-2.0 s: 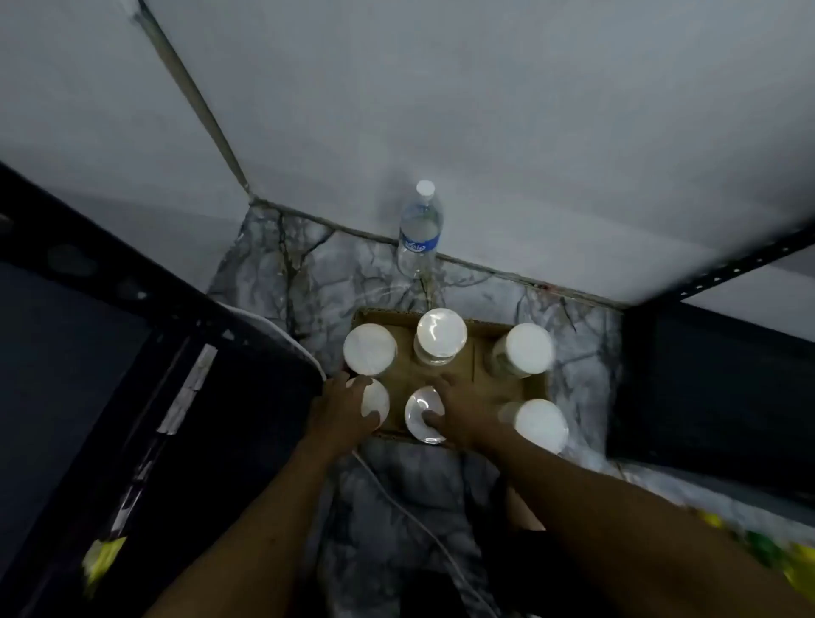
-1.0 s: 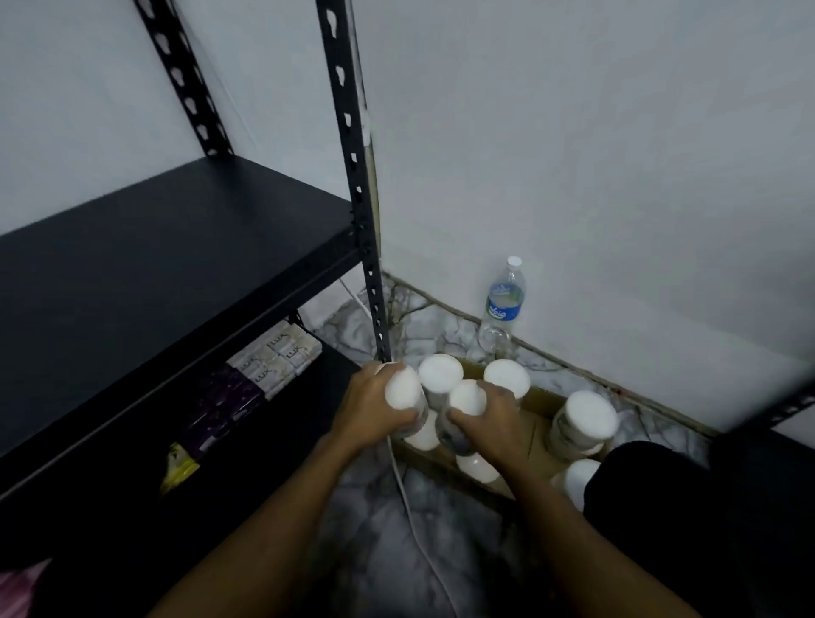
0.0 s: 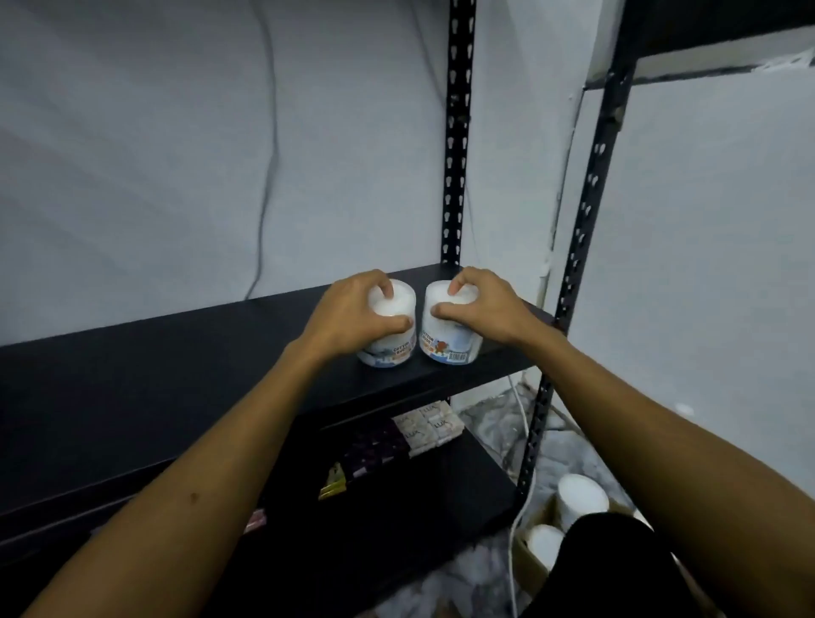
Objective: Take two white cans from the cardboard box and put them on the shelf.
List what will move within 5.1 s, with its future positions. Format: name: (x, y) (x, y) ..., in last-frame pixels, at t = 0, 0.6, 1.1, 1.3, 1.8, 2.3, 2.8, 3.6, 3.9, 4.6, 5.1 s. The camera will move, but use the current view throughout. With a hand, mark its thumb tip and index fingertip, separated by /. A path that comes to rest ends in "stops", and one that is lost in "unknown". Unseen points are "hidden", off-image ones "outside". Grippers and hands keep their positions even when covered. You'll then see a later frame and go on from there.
white cotton bud can: (387, 324) (234, 327) (66, 350) outside outside outside stops
white cotton bud can: (451, 322) (295, 306) (140, 323) (74, 325) (7, 321) (15, 318) stops
left hand: (409, 320)/(392, 299) (240, 331)/(211, 312) (72, 356)/(30, 337) (7, 357)/outside outside outside (151, 378)/(143, 382) (610, 403)/(603, 404) (673, 517)/(673, 513) (674, 564)/(680, 518) (678, 573)/(678, 530)
right hand: (433, 308)/(451, 296) (297, 313)/(298, 292) (146, 323)/(146, 303) (93, 333)/(79, 306) (34, 334)/(14, 296) (124, 342)/(121, 321) (235, 365)/(234, 372) (628, 449)/(617, 437) (742, 613)/(740, 600) outside outside

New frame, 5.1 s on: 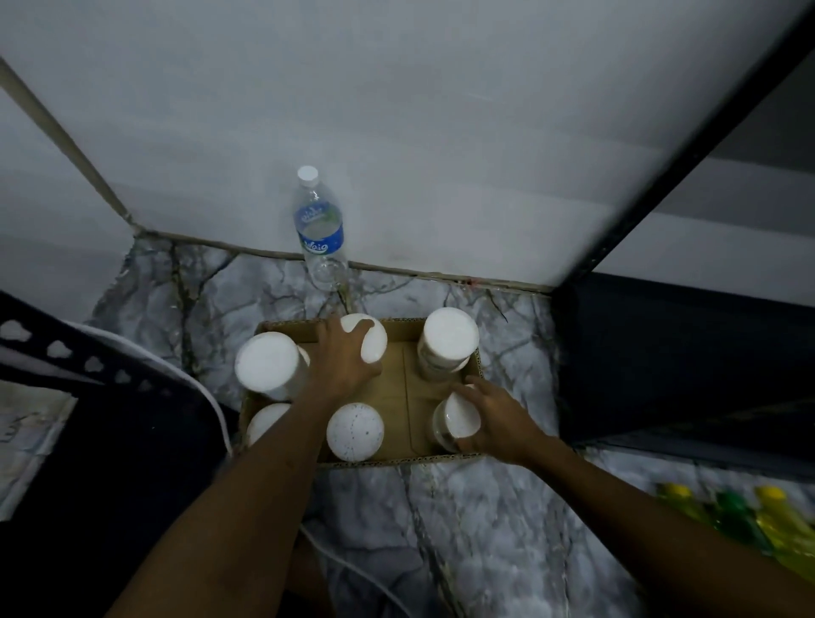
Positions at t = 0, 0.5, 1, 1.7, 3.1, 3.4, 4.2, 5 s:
white cotton bud can: (363, 342) (324, 373) (160, 449) hidden hidden hidden hidden hidden
white cotton bud can: (461, 418) (442, 409) (296, 403) hidden hidden hidden hidden hidden
left hand: (382, 362)/(366, 318) (357, 401)/(330, 346) (186, 445)/(140, 395) unknown
right hand: (450, 444)/(454, 381) (424, 446)/(433, 368) (293, 435)/(288, 334) unknown

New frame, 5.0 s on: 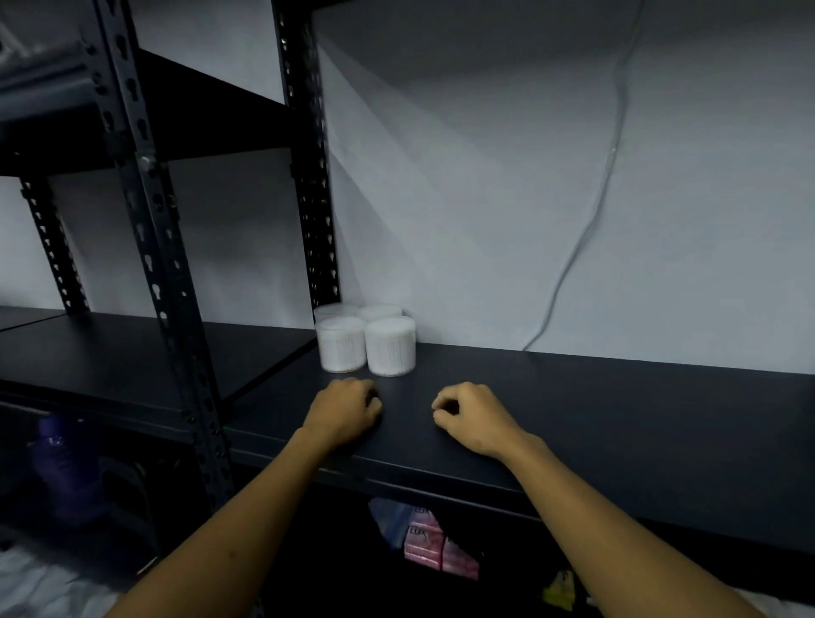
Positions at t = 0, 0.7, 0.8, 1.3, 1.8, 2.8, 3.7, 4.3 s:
left hand: (376, 398)/(372, 401) (555, 439)/(554, 435) (599, 444)/(600, 443) outside outside outside outside outside
right hand: (437, 411)/(433, 412) (615, 476)/(606, 459) (668, 488)/(656, 473) outside unknown

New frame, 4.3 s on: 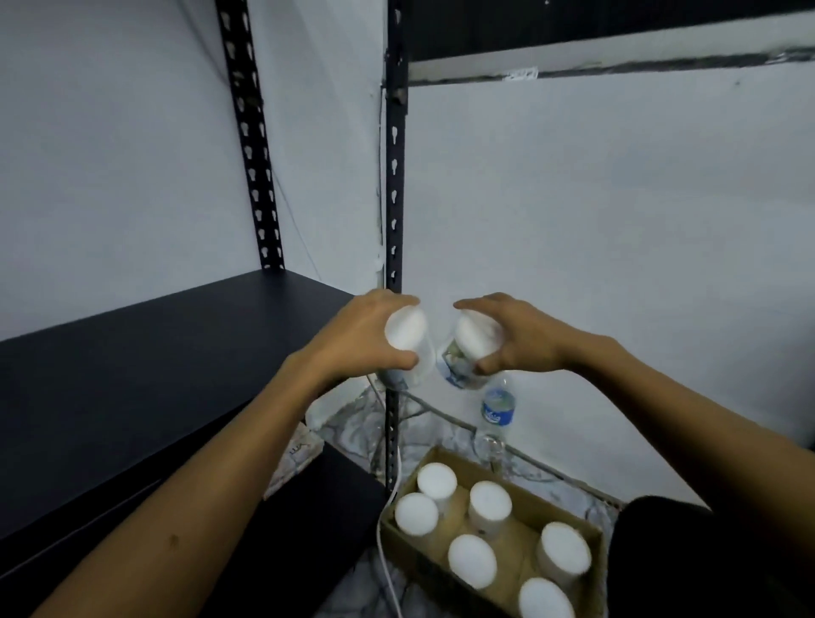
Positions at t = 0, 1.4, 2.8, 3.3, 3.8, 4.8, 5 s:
white cotton bud can: (407, 344) outside hidden hidden hidden hidden hidden
white cotton bud can: (470, 348) outside outside outside outside hidden hidden
left hand: (414, 356)/(420, 298) outside unknown
right hand: (475, 367)/(457, 302) outside outside outside (71, 401)/(74, 411) (478, 368)/(476, 365) (508, 393)/(507, 385)

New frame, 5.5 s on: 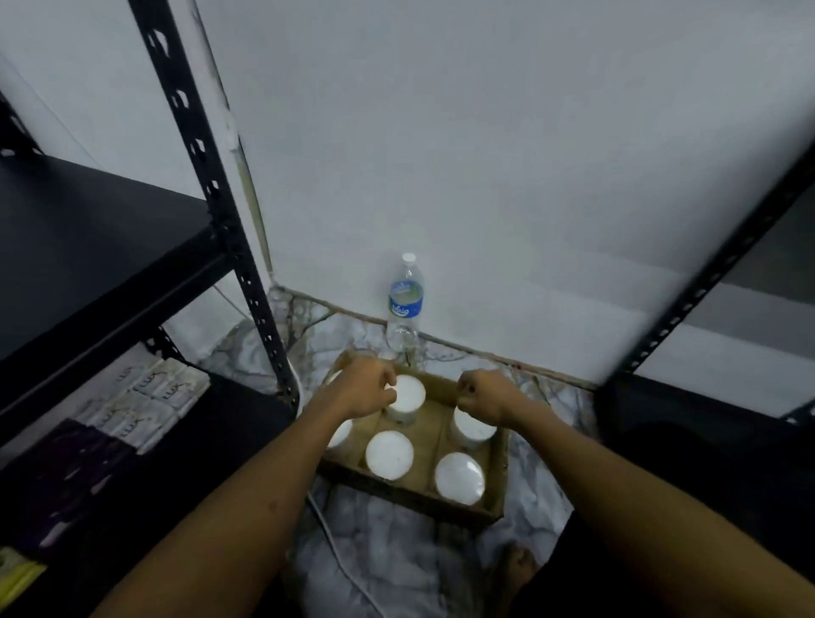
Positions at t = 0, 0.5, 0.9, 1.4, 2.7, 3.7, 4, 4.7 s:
white cotton bud can: (388, 455) (388, 455) (394, 451) (395, 442) (200, 321) outside outside hidden
white cotton bud can: (458, 479) (458, 479) (455, 471) (456, 468) (308, 308) outside outside hidden
left hand: (393, 395)/(394, 391) (397, 450)/(391, 433) (421, 463)/(388, 422) (422, 453)/(394, 417) (236, 343)/(186, 293) unknown
right hand: (460, 400)/(462, 391) (454, 459)/(462, 446) (423, 480)/(467, 444) (427, 481)/(463, 442) (285, 340)/(330, 247) outside outside unknown

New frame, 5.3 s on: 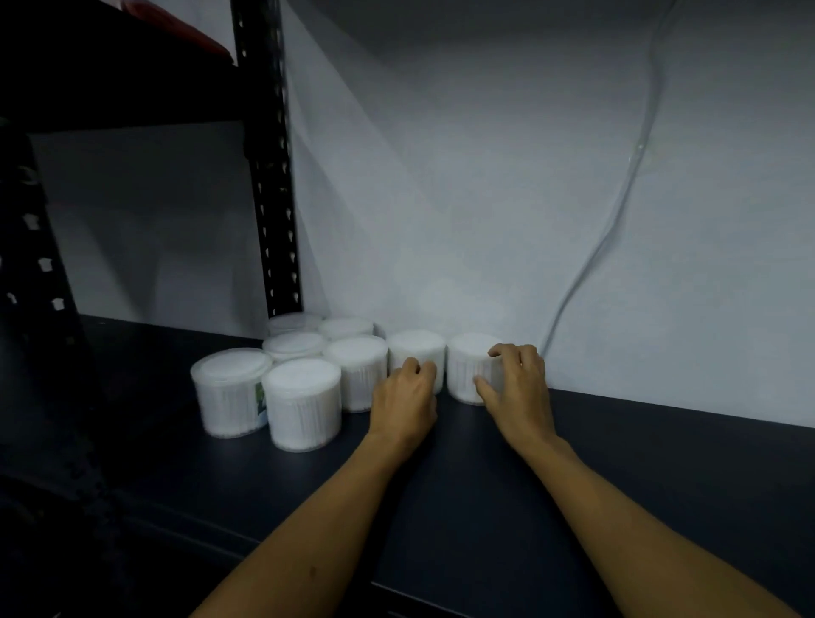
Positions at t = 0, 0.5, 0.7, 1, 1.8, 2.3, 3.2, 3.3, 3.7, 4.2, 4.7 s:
white cotton bud can: (475, 368) (457, 363) (457, 363) (457, 363) (457, 363) (457, 363) hidden hidden hidden hidden hidden
left hand: (423, 386)/(426, 377) (424, 397)/(419, 398) (426, 407)/(420, 416) (431, 425)/(425, 435) (663, 554)/(669, 557) outside outside unknown
right hand: (478, 380)/(491, 354) (476, 400)/(472, 380) (488, 414)/(484, 413) (506, 436)/(499, 428) outside/(795, 590) outside unknown

